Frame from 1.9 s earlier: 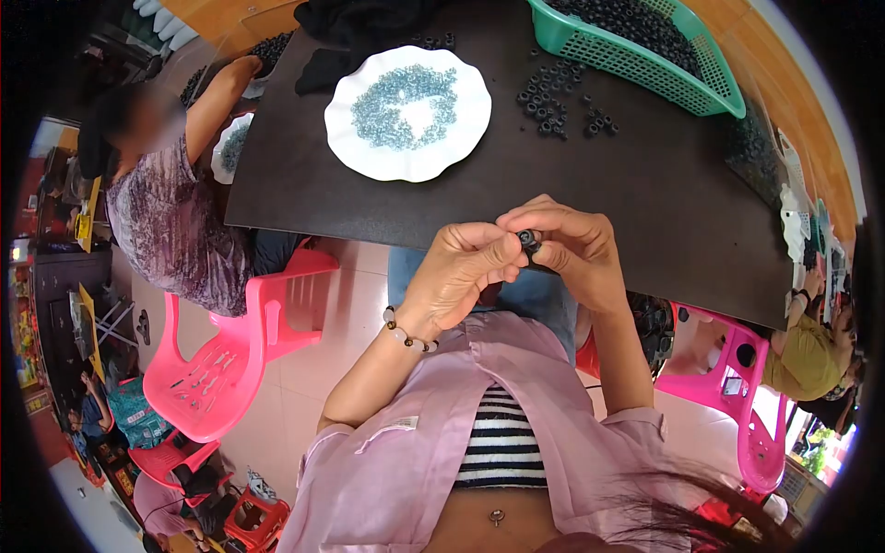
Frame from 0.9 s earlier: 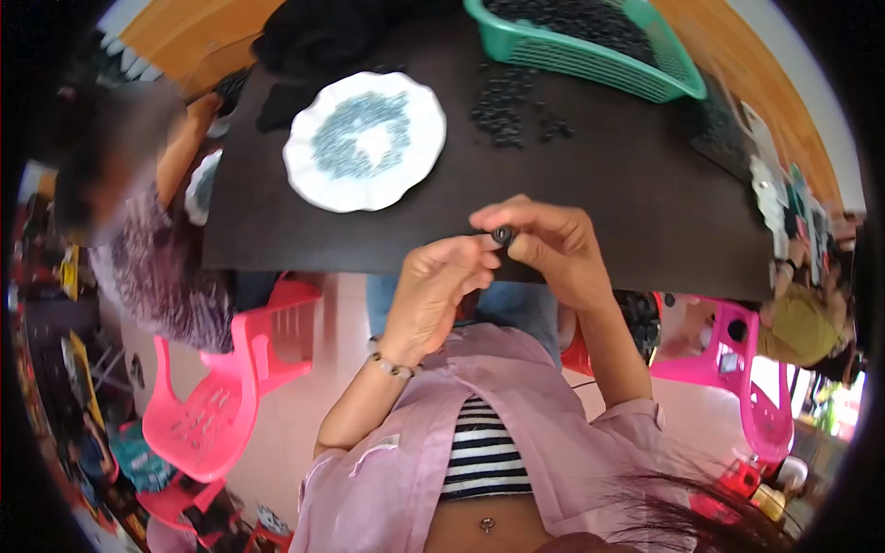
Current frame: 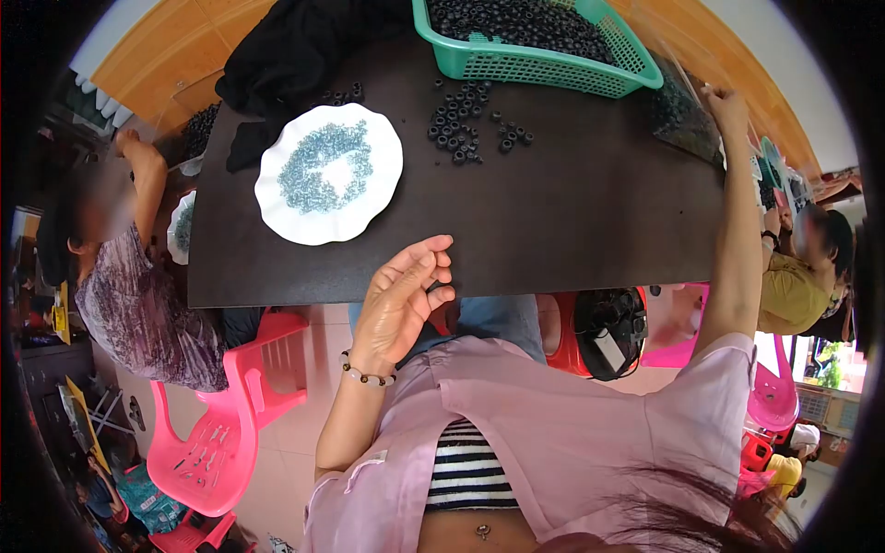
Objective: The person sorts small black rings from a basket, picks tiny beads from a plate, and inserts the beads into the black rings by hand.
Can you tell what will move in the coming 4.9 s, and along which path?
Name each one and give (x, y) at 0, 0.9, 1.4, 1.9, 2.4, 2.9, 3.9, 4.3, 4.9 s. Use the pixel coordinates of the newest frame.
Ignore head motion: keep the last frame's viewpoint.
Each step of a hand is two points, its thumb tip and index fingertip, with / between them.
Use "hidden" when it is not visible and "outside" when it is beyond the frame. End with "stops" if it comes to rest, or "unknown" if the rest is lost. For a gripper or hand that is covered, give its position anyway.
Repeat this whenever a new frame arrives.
small black ring: hidden (462, 155) (460, 192) (448, 258) (424, 254) (423, 255) (422, 265) (408, 242) (368, 216)
left hand: (427, 256)/(447, 241) (431, 263)/(448, 249) (421, 249)/(447, 242) (431, 260)/(459, 248) (409, 257)/(435, 250) (407, 258)/(433, 252) (404, 266)/(430, 263) (390, 241)/(420, 242) (353, 214)/(382, 215)
right hand: (703, 88)/(706, 91) (482, 162)/(469, 145) (466, 204)/(461, 182) (453, 269)/(449, 248) (489, 188)/(484, 176) (478, 156)/(477, 147) (344, 169)/(337, 165) (331, 164)/(327, 164) (309, 158)/(307, 158)

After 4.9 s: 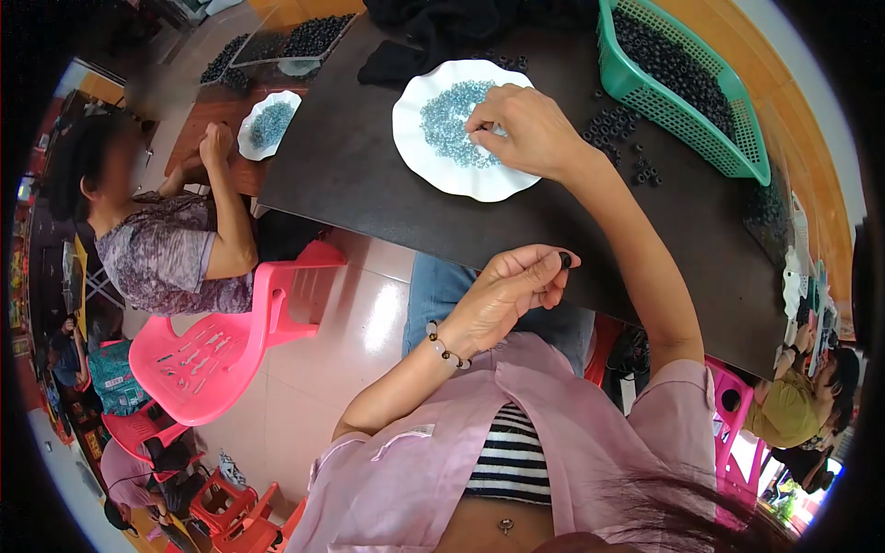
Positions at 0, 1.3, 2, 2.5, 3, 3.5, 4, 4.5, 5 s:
small black ring: (566, 260) (554, 254) (545, 237) (554, 246) (562, 250) (571, 258) (572, 265) (570, 270) (574, 286)
small black ring cap: hidden hidden (603, 224) (601, 239) (605, 250) (608, 258) (599, 274) (587, 277) hidden
tiny clear blue bead: hidden (572, 261) (546, 237) (555, 246) (563, 250) (573, 258) hidden hidden hidden
left hand: (554, 254)/(577, 261) (545, 257)/(554, 249) (526, 233)/(551, 235) (535, 244)/(559, 244) (544, 245)/(567, 247) (557, 256)/(575, 257) (558, 265)/(574, 267) (554, 271)/(568, 272) (562, 286)/(568, 281)
right hand: (488, 134)/(483, 130) (594, 262)/(594, 253) (610, 227)/(594, 211) (615, 235)/(598, 219) (622, 244)/(604, 231) (620, 259)/(608, 242) (604, 282)/(605, 266) (590, 283)/(592, 268) (588, 299)/(575, 265)

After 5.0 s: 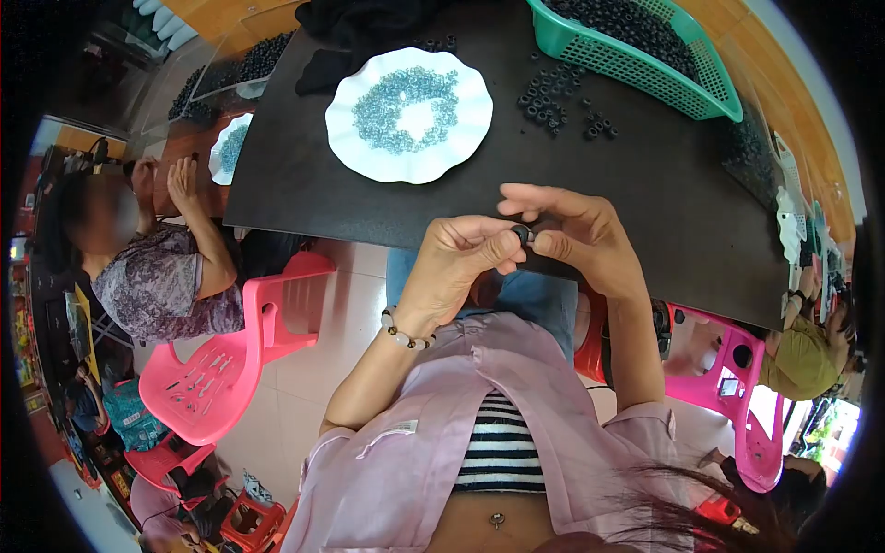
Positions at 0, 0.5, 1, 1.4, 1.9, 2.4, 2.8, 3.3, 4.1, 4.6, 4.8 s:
small black ring: (521, 234) (522, 246) (523, 265) (522, 223) (539, 233) (659, 161) hidden hidden hidden hidden hidden
small black ring: hidden hidden hidden hidden hidden hidden hidden hidden (570, 226) (523, 239) (515, 241)
left hand: (509, 236)/(521, 233) (505, 247)/(516, 245) (512, 262)/(519, 266) (509, 226)/(523, 227) (520, 235)/(532, 233) (520, 227)/(538, 232) (526, 231)/(543, 235) (539, 247)/(556, 248) (537, 223)/(561, 231) (509, 239)/(520, 227) (500, 242)/(515, 228)
right hand: (535, 243)/(518, 212) (531, 258)/(506, 232) (524, 272)/(506, 246) (540, 249)/(513, 205) (532, 256)/(526, 219) (660, 174)/(657, 150) (787, 124)/(791, 124) (656, 152)/(660, 133) (583, 232)/(589, 214) (526, 255)/(528, 224) (521, 255)/(522, 227)

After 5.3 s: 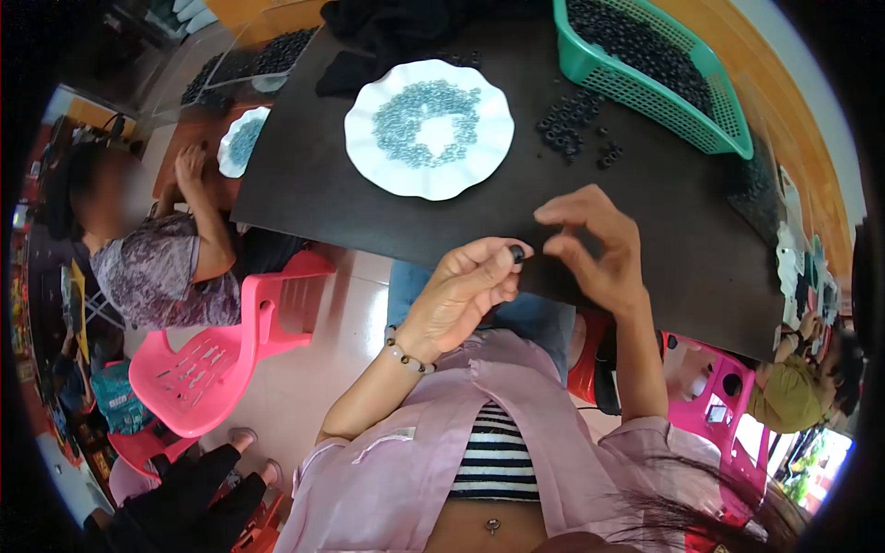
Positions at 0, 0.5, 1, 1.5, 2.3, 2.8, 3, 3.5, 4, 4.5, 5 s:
small black ring: (516, 254) (501, 239) (499, 243) (494, 241) (492, 234) (516, 256) (519, 261) (511, 244) (513, 248) (519, 257) (527, 275)
small black ring cap: hidden hidden hidden hidden hidden hidden hidden hidden hidden (613, 150) (614, 221)
tiny clear blue bead: hidden hidden hidden hidden (512, 232) (512, 238) (512, 240) (511, 244) (515, 248) (520, 257) (528, 276)
left hand: (504, 251)/(526, 249) (488, 238)/(509, 238) (486, 243)/(508, 242) (481, 240)/(504, 242) (476, 236)/(500, 233) (500, 259)/(515, 251) (504, 263)/(521, 261) (492, 237)/(515, 245) (497, 243)/(521, 248) (502, 250)/(527, 255) (510, 268)/(530, 273)
right hand: (549, 238)/(550, 220) (523, 152)/(514, 143) (447, 139)/(438, 138) (441, 128)/(435, 120) (519, 237)/(517, 221) (525, 266)/(521, 241) (532, 271)/(520, 242) (628, 165)/(626, 157) (601, 147)/(611, 146) (623, 152)/(608, 138) (626, 223)/(609, 203)

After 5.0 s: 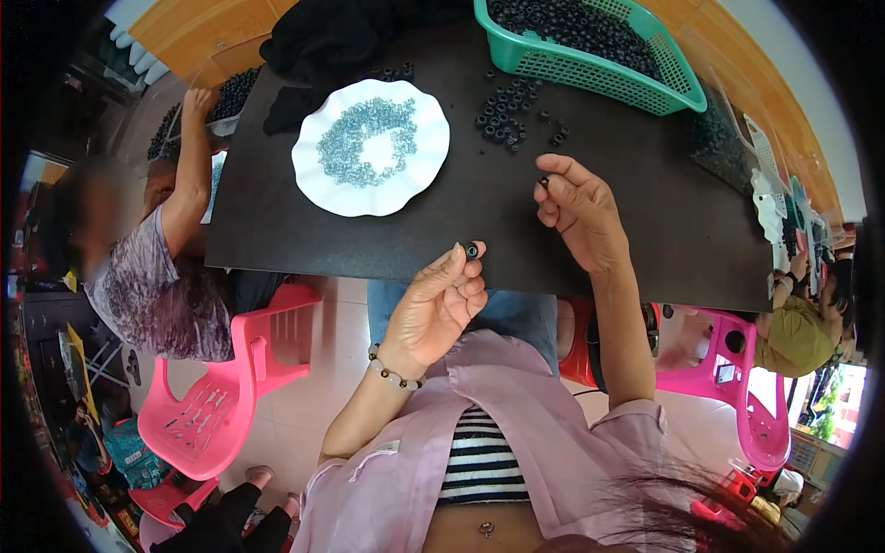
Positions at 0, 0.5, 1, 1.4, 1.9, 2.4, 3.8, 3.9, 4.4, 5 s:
small black ring: (470, 250) (488, 267) (499, 280) (493, 271) (481, 258) (475, 277) hidden hidden hidden hidden
small black ring cap: (543, 181) (540, 225) (523, 282) (512, 277) (490, 259) hidden hidden hidden hidden hidden
tiny clear blue bead: (472, 250) (489, 267) hidden hidden hidden hidden hidden hidden hidden hidden
left hand: (451, 246)/(474, 248) (469, 267)/(494, 262) (481, 283)/(502, 279) (477, 277)/(492, 274) (467, 262)/(480, 255) (465, 281)/(474, 270) (460, 222)/(480, 214) (461, 223)/(481, 216) (461, 231)/(484, 224) (465, 228)/(489, 222)
right hand: (554, 179)/(536, 167) (550, 224)/(539, 212) (530, 286)/(527, 270) (518, 284)/(515, 267) (498, 267)/(496, 246) (482, 291)/(460, 263) (728, 108)/(728, 106) (727, 99)/(728, 100) (573, 135)/(564, 120) (553, 151)/(547, 133)

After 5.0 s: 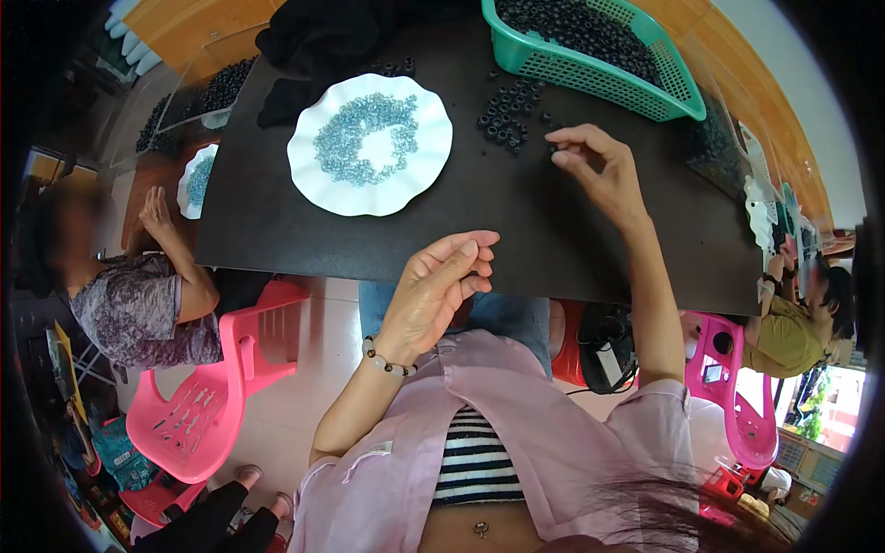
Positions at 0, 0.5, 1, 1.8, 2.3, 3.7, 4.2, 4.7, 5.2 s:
small black ring: (553, 148) (502, 268) (464, 287) (490, 281) (493, 249) (488, 217) (487, 224) (490, 225) (470, 203)
left hand: (469, 243)/(493, 236) (480, 266)/(506, 264) (453, 292)/(474, 281) (477, 286)/(497, 279) (481, 255)/(502, 252) (475, 219)/(498, 218) (475, 225)/(497, 223) (478, 229)/(498, 226) (458, 207)/(481, 206)
right hand: (558, 161)/(554, 142) (510, 280)/(507, 256) (509, 243)/(499, 221) (372, 195)/(342, 185) (428, 112)/(414, 103) (381, 112)/(377, 105) (380, 143)/(370, 138) (373, 148)/(370, 143) (462, 105)/(450, 109)

